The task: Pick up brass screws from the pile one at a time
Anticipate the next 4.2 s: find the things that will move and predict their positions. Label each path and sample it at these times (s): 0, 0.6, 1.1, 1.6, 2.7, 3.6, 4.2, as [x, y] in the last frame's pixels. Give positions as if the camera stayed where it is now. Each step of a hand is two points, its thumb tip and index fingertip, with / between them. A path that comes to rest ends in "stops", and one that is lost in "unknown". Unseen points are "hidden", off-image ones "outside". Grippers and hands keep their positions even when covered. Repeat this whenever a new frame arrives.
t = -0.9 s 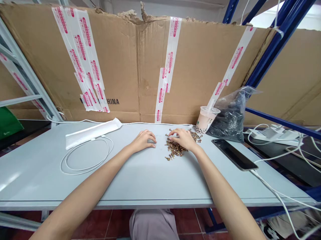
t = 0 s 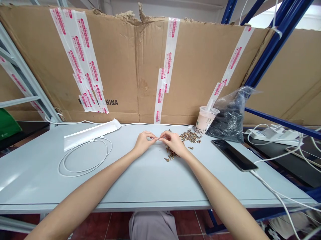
brass screw: [159, 139] [159, 137] [156, 138] [152, 130] [153, 132] stops
left hand: [158, 138]/[158, 140] [159, 137]/[158, 139] [159, 140]/[159, 139] [154, 130]/[154, 131] [155, 132]/[155, 133] [155, 133]/[155, 134] [157, 132]/[159, 131]
right hand: [160, 139]/[160, 139] [159, 138]/[161, 138] [158, 136]/[160, 137] [153, 128]/[155, 129] [156, 130]/[157, 137] [156, 131]/[159, 137] [158, 128]/[162, 137]

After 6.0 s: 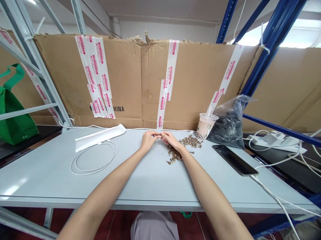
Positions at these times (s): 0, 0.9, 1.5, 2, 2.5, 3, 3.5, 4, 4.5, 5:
left hand: [160, 136]/[161, 135] [154, 149]/[156, 144] [157, 144]/[155, 144] [157, 144]/[156, 143] [157, 143]/[156, 142] [160, 139]/[160, 138] [159, 139]/[158, 139] [159, 140]/[158, 139] [162, 138]/[161, 137] [162, 139]/[161, 138]
right hand: [161, 132]/[160, 138] [169, 143]/[167, 141] [167, 147]/[165, 147] [170, 145]/[166, 142] [168, 142]/[167, 143] [163, 138]/[162, 136] [164, 142]/[164, 140] [164, 145]/[164, 144] [164, 139]/[162, 140] [164, 140]/[164, 140]

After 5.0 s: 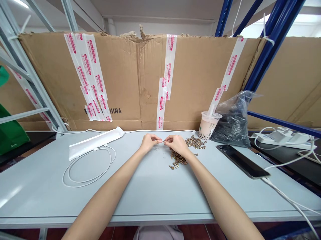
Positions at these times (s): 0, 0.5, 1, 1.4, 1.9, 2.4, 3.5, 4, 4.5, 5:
right hand: [165, 142]/[165, 142] [163, 138]/[162, 138] [164, 137]/[163, 138] stops

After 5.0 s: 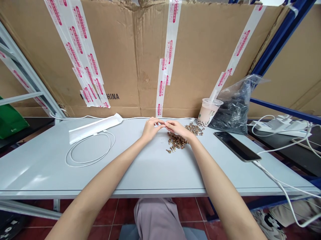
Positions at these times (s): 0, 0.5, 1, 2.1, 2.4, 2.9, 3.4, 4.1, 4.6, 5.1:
brass screw: hidden hidden hidden hidden hidden [169, 134] [161, 128] [162, 123] stops
left hand: [165, 125]/[165, 124] [166, 126]/[166, 124] [166, 126]/[165, 125] [157, 137]/[157, 134] [157, 135]/[156, 135] [154, 134]/[155, 134] [159, 125]/[159, 127] [160, 120]/[161, 123] [161, 122]/[160, 121] [161, 122]/[160, 120]
right hand: [165, 123]/[169, 129] [165, 121]/[170, 129] [164, 122]/[168, 129] [169, 132]/[167, 132] [169, 133]/[169, 135] [171, 135]/[171, 134] [161, 129]/[162, 130] [164, 123]/[165, 124] [162, 123]/[163, 125] [162, 122]/[163, 123]

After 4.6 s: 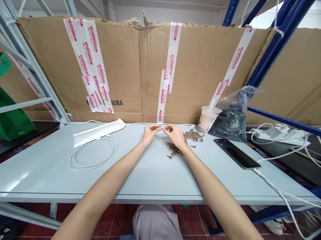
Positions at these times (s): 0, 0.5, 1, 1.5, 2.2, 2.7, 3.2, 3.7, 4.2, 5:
left hand: [163, 128]/[161, 127] [163, 128]/[162, 126] [163, 126]/[163, 125] [162, 130]/[164, 129] [165, 131]/[167, 130] stops
right hand: [163, 129]/[164, 130] [164, 128]/[164, 129] [163, 128]/[163, 127] [163, 129]/[162, 134] [166, 127]/[167, 136] [167, 126]/[169, 135] stops

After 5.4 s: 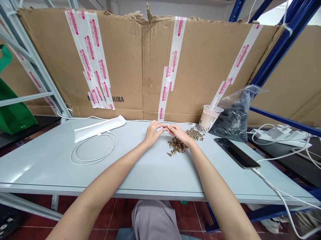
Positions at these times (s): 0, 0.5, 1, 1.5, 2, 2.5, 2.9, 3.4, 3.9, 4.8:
brass screw: [166, 127] [166, 127] [173, 130] hidden hidden hidden hidden hidden hidden hidden
brass screw: hidden hidden hidden hidden [166, 135] [164, 127] stops
left hand: [167, 129]/[168, 127] [167, 129]/[167, 127] [162, 136]/[162, 131] [160, 140]/[161, 135] [160, 138]/[160, 138] [164, 126]/[163, 128] [164, 126]/[163, 125] stops
right hand: [168, 124]/[171, 132] [167, 124]/[168, 131] [173, 132]/[175, 133] [169, 145]/[168, 141] [168, 136]/[165, 136] [166, 127]/[165, 126] [164, 126]/[165, 125] [166, 125]/[165, 124] [166, 124]/[166, 124] [165, 125]/[164, 129]

